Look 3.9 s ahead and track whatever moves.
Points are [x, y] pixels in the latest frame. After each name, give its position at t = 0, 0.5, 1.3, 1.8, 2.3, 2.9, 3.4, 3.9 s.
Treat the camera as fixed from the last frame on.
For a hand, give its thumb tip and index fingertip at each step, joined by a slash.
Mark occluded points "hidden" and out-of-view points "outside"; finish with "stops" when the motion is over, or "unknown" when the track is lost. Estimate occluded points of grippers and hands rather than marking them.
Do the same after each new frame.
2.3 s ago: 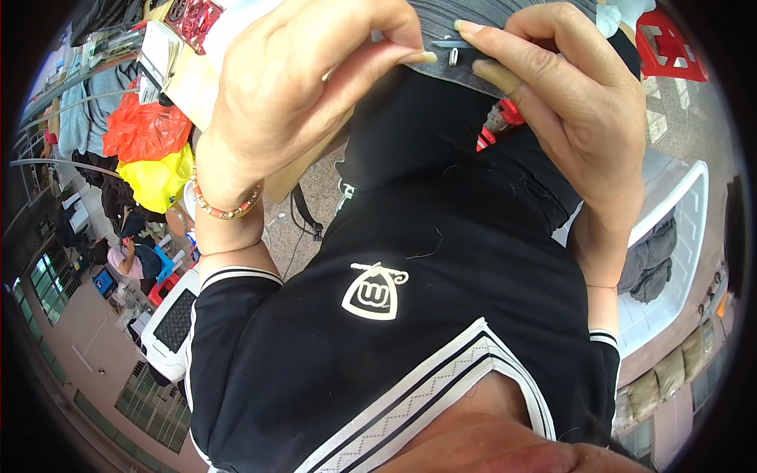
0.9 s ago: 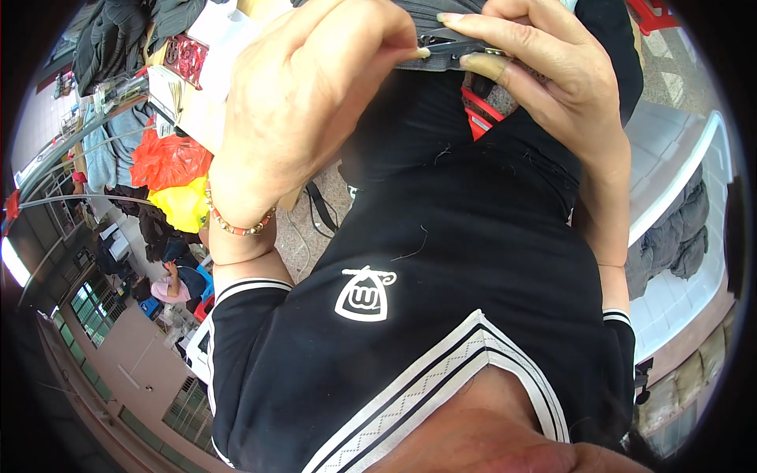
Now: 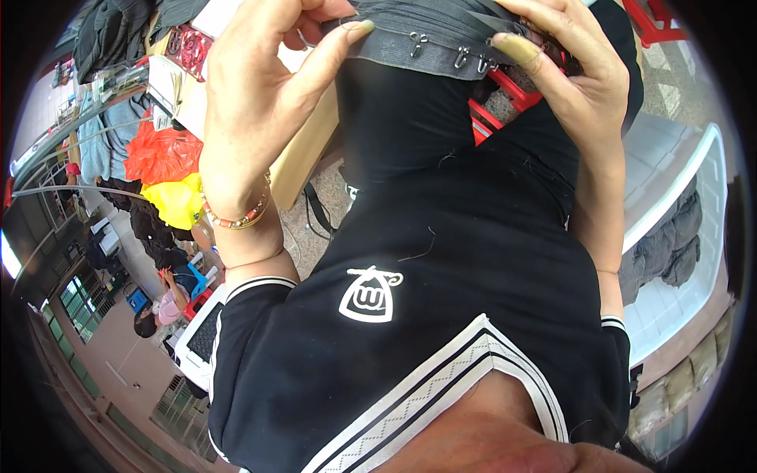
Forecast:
gray ribbed garment with metal hooks: [426, 28] [416, 30] [384, 25] [368, 39] [343, 52] [388, 46] [410, 47] [413, 45]
thread snips: [520, 28] [506, 1] outside [434, 36] [389, 40] [473, 21] [478, 60] [468, 67]
left hand: [347, 33]/[340, 10] [327, 19]/[320, 12] [347, 40]/[328, 31] [319, 66]/[303, 60] [304, 61]/[289, 55] [405, 60]/[391, 36] [388, 58]/[374, 45] [365, 56]/[370, 43]
right hand: [504, 50]/[500, 2] [484, 20]/outside [498, 14]/outside [453, 62]/[411, 13] [408, 67]/[359, 29] [476, 46]/outside [475, 97]/[459, 43] [471, 103]/[450, 44]

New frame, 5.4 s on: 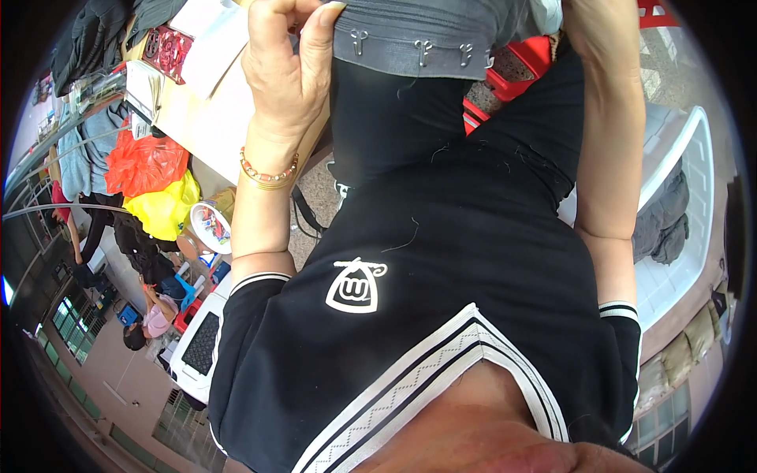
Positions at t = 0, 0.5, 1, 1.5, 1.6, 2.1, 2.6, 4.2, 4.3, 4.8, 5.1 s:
gray ribbed garment with metal hooks: [420, 26] outside outside outside outside [355, 0] [420, 2] [393, 19] [391, 20] [408, 18] [408, 18]
thread snips: [556, 41] outside outside outside outside outside [505, 14] [442, 3] outside outside [562, 6]
left hand: [315, 14]/[297, 5] [290, 22]/[275, 18] [329, 29]/[329, 2] [326, 3]/[304, 7] [321, 6]/[292, 9] [339, 35]/[292, 18] [373, 23]/outside outside [344, 9]/outside [321, 30]/outside [404, 220]/[415, 178]
right hand: outside outside outside [448, 0]/outside [449, 8]/outside [488, 4]/outside [494, 37]/outside [452, 27]/outside [448, 19]/outside [483, 6]/outside [546, 16]/outside

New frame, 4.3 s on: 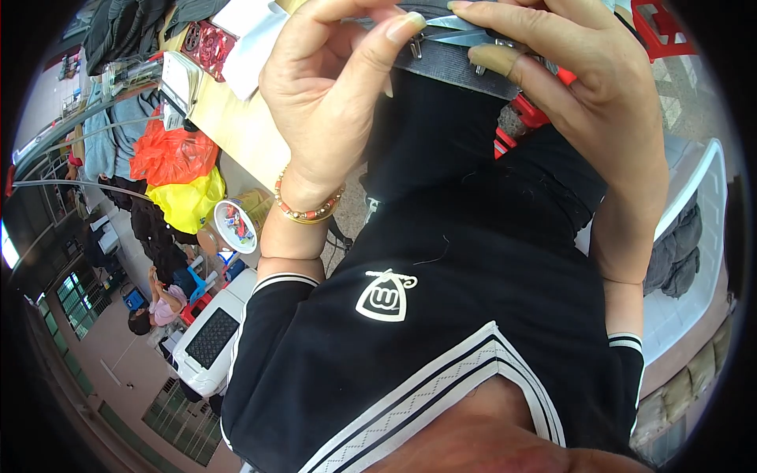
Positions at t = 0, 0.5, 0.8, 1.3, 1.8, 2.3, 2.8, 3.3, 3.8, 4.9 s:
gray ribbed garment with metal hooks: [447, 52] [462, 52] [462, 52] [490, 46] [475, 42] [483, 47] [481, 41] [505, 51] [507, 51] [503, 57]
thread snips: [491, 37] [505, 26] [598, 52] [588, 81] [580, 86] [579, 87] [591, 87] [570, 92] [581, 93] [574, 99]
left hand: [403, 34]/outside [385, 54]/[358, 6] [445, 241]/[460, 205] [424, 59]/[441, 37] [412, 78]/[424, 65] [401, 46]/[433, 36] [434, 161]/[463, 161] [459, 74]/[471, 37] [457, 53]/[479, 47] [462, 72]/[480, 52]
right hand: [497, 57]/[480, 10] [530, 48]/[516, 6] [583, 60]/[579, 20] [566, 97]/[565, 55] [555, 107]/[556, 55] [555, 105]/[557, 56] [567, 106]/[571, 59] [547, 112]/[550, 65] [558, 109]/[562, 62] [552, 116]/[554, 66]

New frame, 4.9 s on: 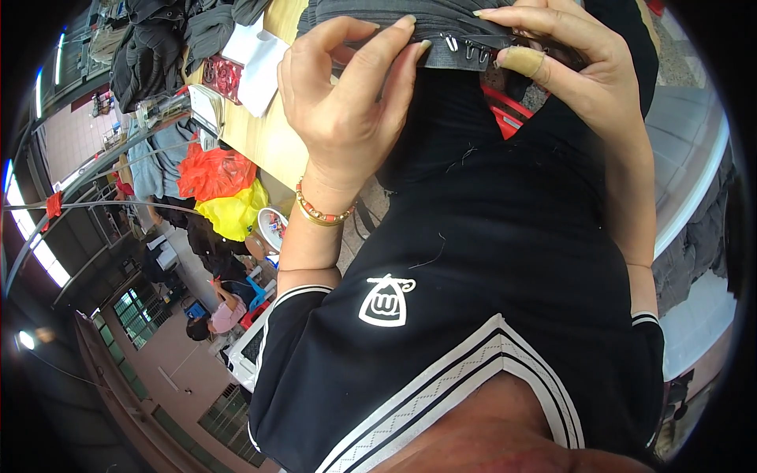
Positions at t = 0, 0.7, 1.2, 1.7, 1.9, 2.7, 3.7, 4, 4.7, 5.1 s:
gray ribbed garment with metal hooks: [438, 24] [422, 30] [401, 39] [402, 42] [407, 34] [427, 28] [388, 33] [385, 29] [419, 24] [405, 21]
thread snips: [518, 38] [506, 40] [455, 34] [453, 27] [495, 8] [526, 17] [449, 42] [438, 40] hidden hidden
left hand: [409, 51]/[405, 27] [381, 48]/[377, 38] [350, 43]/[349, 27] [350, 47]/[349, 33] [333, 44]/[339, 33] [348, 32]/[350, 23] [376, 64]/[370, 57] [388, 65]/[378, 57] [315, 24]/[312, 14] [310, 42]/[293, 23]
right hand: [500, 64]/[484, 13] [491, 70]/[473, 15] [452, 59]/[425, 7] [459, 46]/[433, 8] [474, 29]/outside [495, 43]/outside [452, 68]/[422, 15] [453, 59]/[427, 19] outside outside

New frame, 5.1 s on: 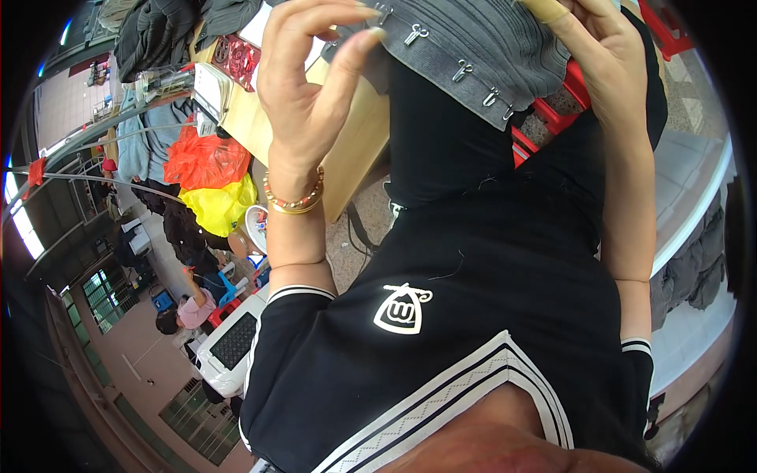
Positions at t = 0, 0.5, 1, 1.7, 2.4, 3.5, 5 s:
gray ribbed garment with metal hooks: [479, 45] [480, 53] [475, 54] [458, 52] [481, 62] [462, 23] [438, 33]
thread snips: hidden [547, 61] [530, 75] [513, 78] [583, 65] hidden [489, 49]
left hand: [368, 39]/[358, 13] [454, 64]/[447, 43] [447, 75]/[452, 60] [413, 76]/[436, 69] [453, 153]/[463, 137] [363, 45]/[349, 25] [416, 47]/[392, 55]
right hand: [580, 6]/outside [520, 76]/[524, 25] [512, 105]/[512, 52] [503, 91]/[494, 45] [553, 77]/[561, 38] outside [498, 76]/[476, 23]

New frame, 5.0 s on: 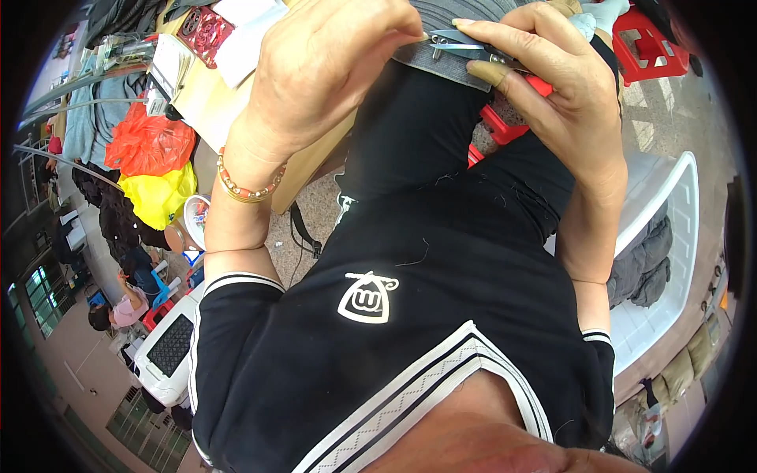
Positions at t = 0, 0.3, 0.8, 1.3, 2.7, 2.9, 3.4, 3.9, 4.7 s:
gray ribbed garment with metal hooks: [444, 26] [443, 24] [424, 22] [417, 22] [480, 31] [475, 30] [454, 23] outside outside
thread snips: [485, 50] [475, 44] [472, 26] [448, 15] [537, 78] [525, 75] [532, 72] [588, 58] [589, 44]
left hand: [418, 34]/[398, 36] [405, 41]/[389, 41] [379, 10]/outside [378, 1]/outside [436, 50]/[452, 45] [437, 58]/[453, 53] [445, 105]/[465, 102] [467, 7]/outside outside
right hand: [487, 75]/[480, 24] [486, 73]/[472, 27] [482, 57]/[469, 6] [449, 33]/outside [521, 98]/[525, 46] [514, 94]/[516, 45] [525, 85]/[528, 47] [575, 77]/[588, 42] [560, 53]/[591, 17]

